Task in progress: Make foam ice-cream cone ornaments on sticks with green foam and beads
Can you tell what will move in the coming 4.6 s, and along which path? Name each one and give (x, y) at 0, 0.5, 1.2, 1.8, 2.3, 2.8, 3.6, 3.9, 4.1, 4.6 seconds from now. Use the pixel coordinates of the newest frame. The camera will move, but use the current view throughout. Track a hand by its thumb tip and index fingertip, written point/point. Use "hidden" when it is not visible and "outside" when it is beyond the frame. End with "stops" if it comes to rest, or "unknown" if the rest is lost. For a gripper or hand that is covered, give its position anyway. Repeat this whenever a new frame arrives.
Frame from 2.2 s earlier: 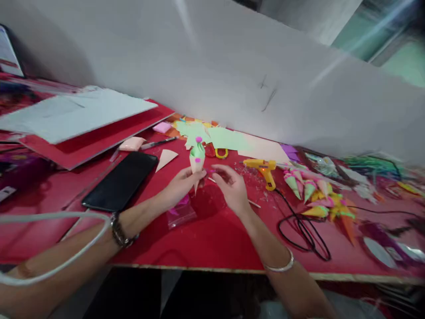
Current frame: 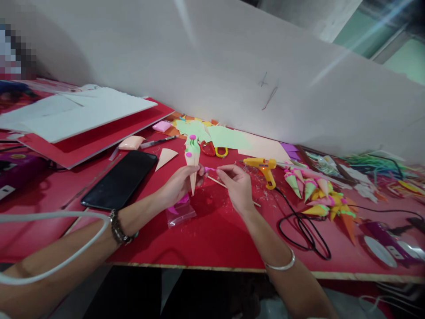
peach foam cone with green swirl and pink trim: (193, 161) (193, 161) (200, 169) (207, 177) (208, 178) (209, 176) (210, 178) (209, 175) (198, 163) (199, 164)
small lump of pink clay: (208, 169) (208, 171) (213, 181) (217, 188) (218, 191) hidden hidden hidden hidden (209, 177)
left hand: (200, 168)/(201, 175) (201, 169)/(201, 177) (207, 176)/(207, 187) (215, 184)/(211, 196) (216, 187)/(211, 197) (216, 188)/(212, 197) (216, 191)/(209, 201) (217, 189)/(209, 198) (209, 174)/(203, 187) (209, 175)/(206, 184)
right hand: (220, 171)/(218, 167) (216, 172)/(214, 169) (225, 167)/(222, 164) (216, 174)/(212, 171) (215, 175)/(215, 175) (213, 175)/(213, 160) (213, 175)/(213, 163) (217, 171)/(214, 162) (214, 174)/(211, 165) (214, 177)/(210, 176)

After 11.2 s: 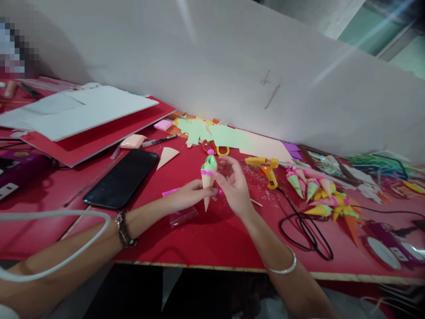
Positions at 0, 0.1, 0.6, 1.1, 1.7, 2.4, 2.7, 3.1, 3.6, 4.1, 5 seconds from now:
peach foam cone with green swirl and pink trim: (208, 177) (208, 177) (209, 179) (209, 180) (206, 174) (194, 162) (192, 161) (196, 162) stops
small lump of pink clay: (220, 191) (220, 192) hidden hidden (217, 189) (210, 174) (210, 173) (211, 173) (210, 175) (210, 175) (214, 177)
left hand: (218, 190)/(215, 199) (218, 191)/(216, 199) (217, 194)/(214, 199) (216, 193)/(211, 201) (217, 187)/(214, 194) (208, 172)/(206, 180) (209, 172)/(213, 169) (212, 172)/(216, 171) (211, 174)/(208, 181) (209, 175)/(210, 178) (213, 175)/(215, 180)
right hand: (216, 173)/(220, 158) (215, 173)/(219, 156) (212, 177)/(211, 162) (211, 177)/(212, 165) (220, 169)/(214, 161) (214, 175)/(210, 169) (216, 175)/(212, 172) (216, 175)/(211, 173) (215, 175)/(208, 170) (214, 178)/(207, 171) (228, 166)/(224, 164)

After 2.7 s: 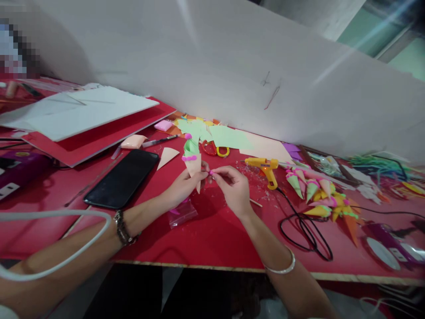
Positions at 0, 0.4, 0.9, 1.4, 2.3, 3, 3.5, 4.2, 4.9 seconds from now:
peach foam cone with green swirl and pink trim: (193, 161) (196, 162) (197, 161) (196, 162) (199, 163) (200, 165) (201, 165) (208, 170) (206, 166)
small lump of pink clay: (211, 174) (211, 174) (210, 176) (210, 176) (214, 178) hidden hidden hidden (213, 185)
left hand: (209, 172)/(213, 170) (212, 172)/(216, 172) (211, 174)/(209, 181) (209, 175)/(210, 179) (214, 175)/(215, 180) (213, 177)/(220, 180) (213, 178)/(217, 185) (216, 183)/(216, 189) (215, 179)/(217, 188)
right hand: (216, 175)/(213, 173) (216, 176)/(211, 173) (215, 176)/(208, 170) (215, 179)/(207, 171) (228, 167)/(224, 164) (225, 168)/(220, 166) (227, 167)/(223, 168) (227, 168)/(223, 161) (228, 167)/(225, 163)

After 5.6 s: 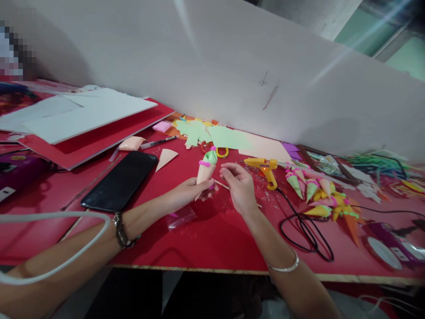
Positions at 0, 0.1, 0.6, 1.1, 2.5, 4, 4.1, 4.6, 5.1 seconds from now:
peach foam cone with green swirl and pink trim: (207, 168) (207, 168) (209, 172) (210, 173) (202, 168) (194, 162) (192, 162) (196, 165) (198, 166)
small lump of pink clay: (212, 187) (212, 188) hidden hidden hidden hidden (210, 174) (210, 179) (211, 183)
left hand: (215, 180)/(215, 190) (215, 180)/(216, 190) (217, 185)/(215, 195) (219, 187)/(215, 198) (213, 177)/(208, 190) (211, 173)/(209, 180) (210, 172)/(207, 179) (211, 175)/(207, 184) (214, 178)/(211, 185)
right hand: (224, 169)/(223, 166) (223, 170)/(222, 166) (218, 173)/(217, 171) (219, 172)/(217, 170) (219, 172)/(215, 162) (223, 171)/(221, 171) (232, 166)/(229, 165) (224, 168)/(220, 164) (222, 170)/(219, 165)

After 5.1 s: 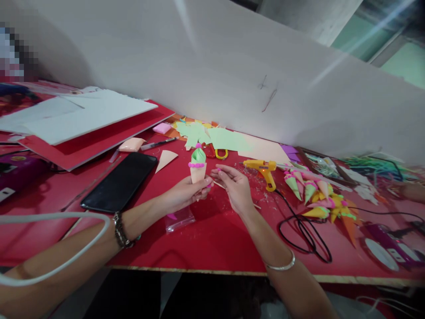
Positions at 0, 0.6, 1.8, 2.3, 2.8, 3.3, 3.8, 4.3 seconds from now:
peach foam cone with green swirl and pink trim: (198, 167) (200, 171) (207, 173) (208, 185) (208, 180) (208, 185) (206, 180) (205, 178)
small lump of pink clay: (211, 184) (210, 189) (211, 197) hidden hidden hidden hidden hidden
left hand: (213, 179)/(210, 186) (216, 184)/(211, 191) (213, 195)/(215, 197) (218, 199)/(215, 202) (218, 193)/(213, 196) (215, 197)/(204, 210) (213, 189)/(208, 195) (211, 187)/(209, 191)
right hand: (221, 172)/(218, 167) (223, 171)/(221, 170) (220, 173)/(221, 171) (216, 177)/(216, 176) (217, 175)/(215, 175) (212, 178)/(211, 178) (216, 176)/(214, 177) (221, 172)/(217, 168)

